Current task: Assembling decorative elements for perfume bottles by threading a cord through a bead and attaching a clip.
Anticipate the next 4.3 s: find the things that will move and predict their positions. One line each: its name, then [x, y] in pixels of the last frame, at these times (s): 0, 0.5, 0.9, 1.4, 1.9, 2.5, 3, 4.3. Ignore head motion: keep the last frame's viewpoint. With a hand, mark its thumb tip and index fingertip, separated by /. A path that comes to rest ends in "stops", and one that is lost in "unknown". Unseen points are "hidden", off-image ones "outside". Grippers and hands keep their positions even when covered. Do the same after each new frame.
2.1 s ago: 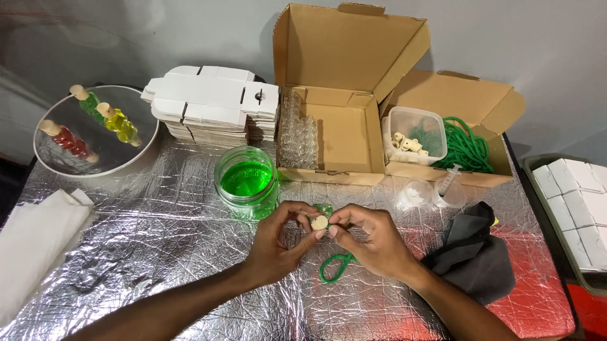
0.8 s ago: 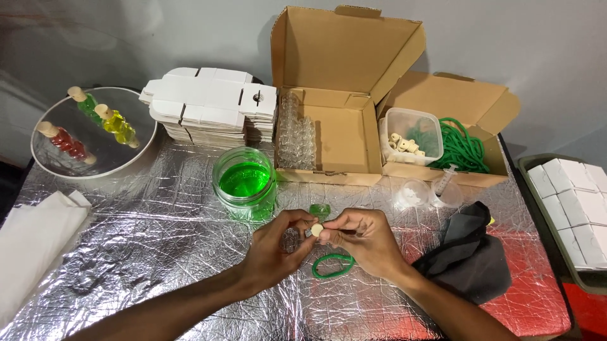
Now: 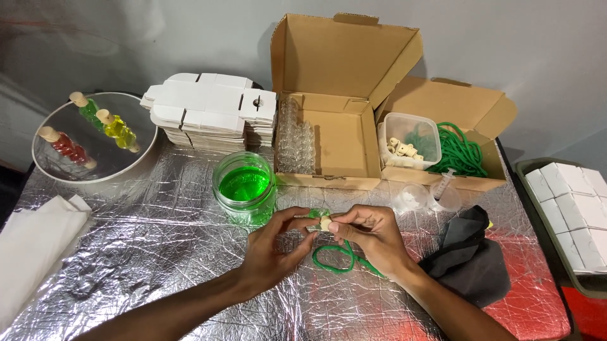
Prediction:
wooden bottle cap: [325, 224] [325, 231] [326, 237] [325, 243] [335, 237] [332, 225] [320, 237] [313, 247]
green cord: [340, 257] [340, 259] [343, 260] [343, 265] [355, 256] [364, 254] [338, 252] [355, 227]
left hand: [316, 239]/[305, 209] [313, 244]/[307, 214] [319, 258]/[313, 218] [318, 256]/[317, 230] [318, 262]/[320, 238] [312, 249]/[311, 236] [319, 248]/[316, 227] [311, 241]/[318, 245]
right hand: [331, 229]/[330, 228] [328, 235]/[330, 234] [328, 239]/[326, 235] [324, 243]/[320, 236] [335, 235]/[325, 228] [339, 230]/[333, 223] [329, 236]/[330, 224] [473, 173]/[457, 184]

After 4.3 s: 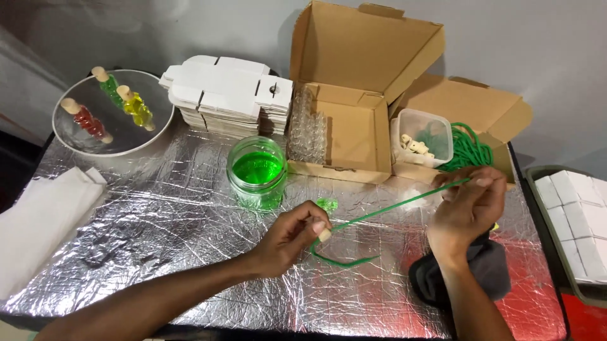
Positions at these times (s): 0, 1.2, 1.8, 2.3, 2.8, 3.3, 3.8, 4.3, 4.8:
wooden bottle cap: [323, 233] [316, 217] [317, 223] [317, 222] [311, 220] [306, 208] [258, 200] [302, 215] [308, 224]
green cord: [365, 217] [314, 242] [322, 242] [323, 246] [317, 243] [317, 228] [312, 209] [355, 193] [366, 198]
left hand: [322, 227]/[328, 232] [312, 212]/[323, 213] [313, 218]/[323, 220] [312, 219]/[324, 219] [307, 217]/[319, 215] [298, 210]/[314, 204] [244, 209]/[273, 198] [311, 218]/[301, 209] [317, 227]/[308, 224]
right hand: [487, 173]/[469, 183] [331, 245]/[340, 246] [343, 225]/[334, 218] [340, 223]/[324, 228] [337, 228]/[316, 233] [319, 255]/[303, 235] [364, 222]/[348, 232] [413, 172]/[402, 170] [421, 168]/[417, 171]

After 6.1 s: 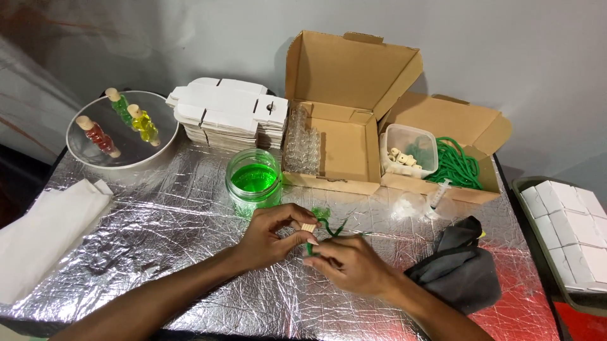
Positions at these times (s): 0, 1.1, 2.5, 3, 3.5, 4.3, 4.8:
wooden bottle cap: [308, 227] [305, 222] [284, 204] [295, 217] [303, 225] [243, 198] [276, 217]
green cord: [324, 232] [331, 239] [339, 194] [352, 193] [358, 195] [312, 195] [338, 196]
left hand: [315, 239]/[312, 229] [308, 228]/[313, 224] [288, 206]/[292, 197] [299, 218]/[301, 213] [309, 226]/[308, 222] [245, 208]/[253, 194] [276, 220]/[283, 215]
right hand: [308, 263]/[312, 263] [327, 258]/[317, 235] [392, 183]/[387, 183] [405, 169]/[400, 169] [410, 166]/[406, 166] [377, 197]/[369, 196] [401, 180]/[394, 180]

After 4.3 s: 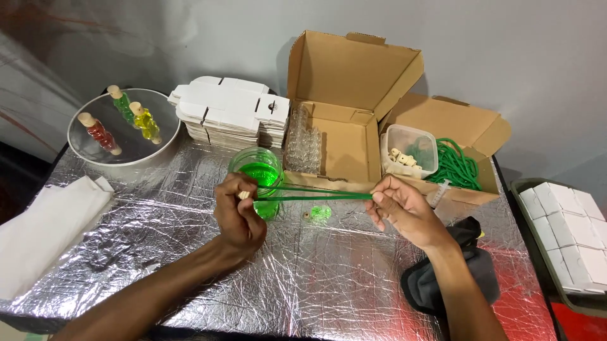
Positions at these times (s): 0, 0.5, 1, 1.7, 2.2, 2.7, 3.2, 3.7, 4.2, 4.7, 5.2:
wooden bottle cap: [245, 195] [277, 215] [324, 249] hidden hidden hidden [301, 217] [304, 229] [288, 218] [304, 214] [268, 218]
green cord: [313, 193] [339, 194] [372, 204] [363, 201] [358, 190] [362, 207] [321, 231] [318, 247] [327, 217] [350, 198] [301, 223]
left hand: [247, 205]/[255, 191] [277, 217]/[284, 212] [325, 256]/[327, 252] [308, 242]/[307, 245] [292, 212]/[292, 218] [307, 236]/[309, 241] [308, 224]/[306, 202] [304, 228]/[314, 225] [293, 228]/[299, 217] [305, 219]/[310, 215] [326, 249]/[329, 208]
right hand: [377, 195]/[370, 195] [401, 179]/[394, 180] [425, 166]/[427, 173] [425, 166]/[424, 169] [429, 164]/[427, 177] [440, 161]/[432, 191] [410, 185]/[424, 188] [308, 267]/[308, 257] [366, 206]/[358, 222] [396, 186]/[386, 180] [327, 234]/[321, 232]

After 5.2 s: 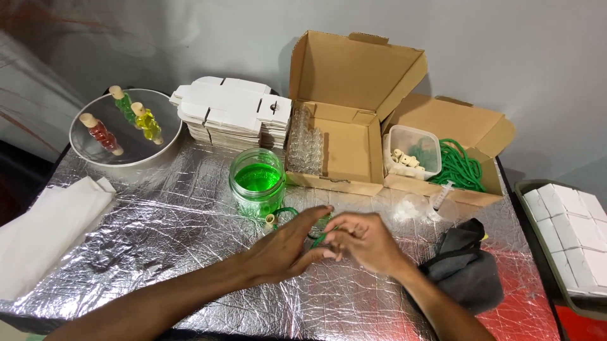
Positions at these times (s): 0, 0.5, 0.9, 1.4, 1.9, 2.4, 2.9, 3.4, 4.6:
small glass bottle of green liquid: [323, 220] [323, 220] [323, 220] [323, 220] [323, 220] [323, 220] [323, 220] [325, 211] [343, 205]
left hand: [329, 252]/[332, 211] [317, 228]/[321, 228] [319, 231]/[322, 225] [320, 228]/[326, 223] [318, 225]/[321, 222] [318, 229]/[326, 226] [313, 223]/[323, 218] [311, 218]/[319, 215] [308, 211]/[316, 210]
right hand: [330, 236]/[323, 234] [337, 230]/[330, 224] [339, 225]/[332, 219] [336, 233]/[327, 209] [336, 230]/[328, 221] [335, 229]/[326, 227] [346, 214]/[338, 212] [335, 214]/[324, 203] [337, 245]/[316, 234]

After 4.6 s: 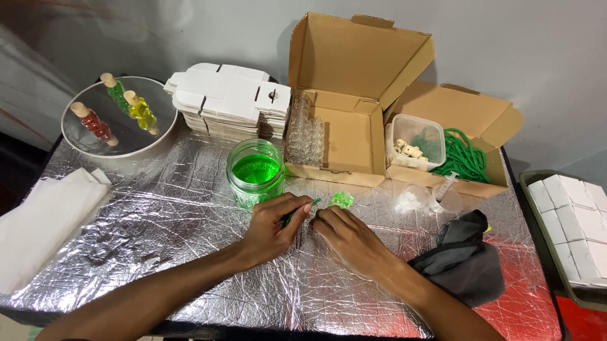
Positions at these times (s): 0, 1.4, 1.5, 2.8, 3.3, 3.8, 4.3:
green cord: [298, 210] [298, 220] [298, 221] stops
left hand: [308, 205]/[316, 204] [312, 223]/[324, 214] [314, 221]/[326, 213] [314, 220]/[326, 213] [314, 227]/[328, 220] stops
right hand: [337, 238]/[316, 227] [330, 219]/[324, 216] [331, 222]/[325, 218] [334, 219]/[323, 211] [342, 224]/[323, 210] [338, 223]/[324, 213] [337, 227]/[322, 217]

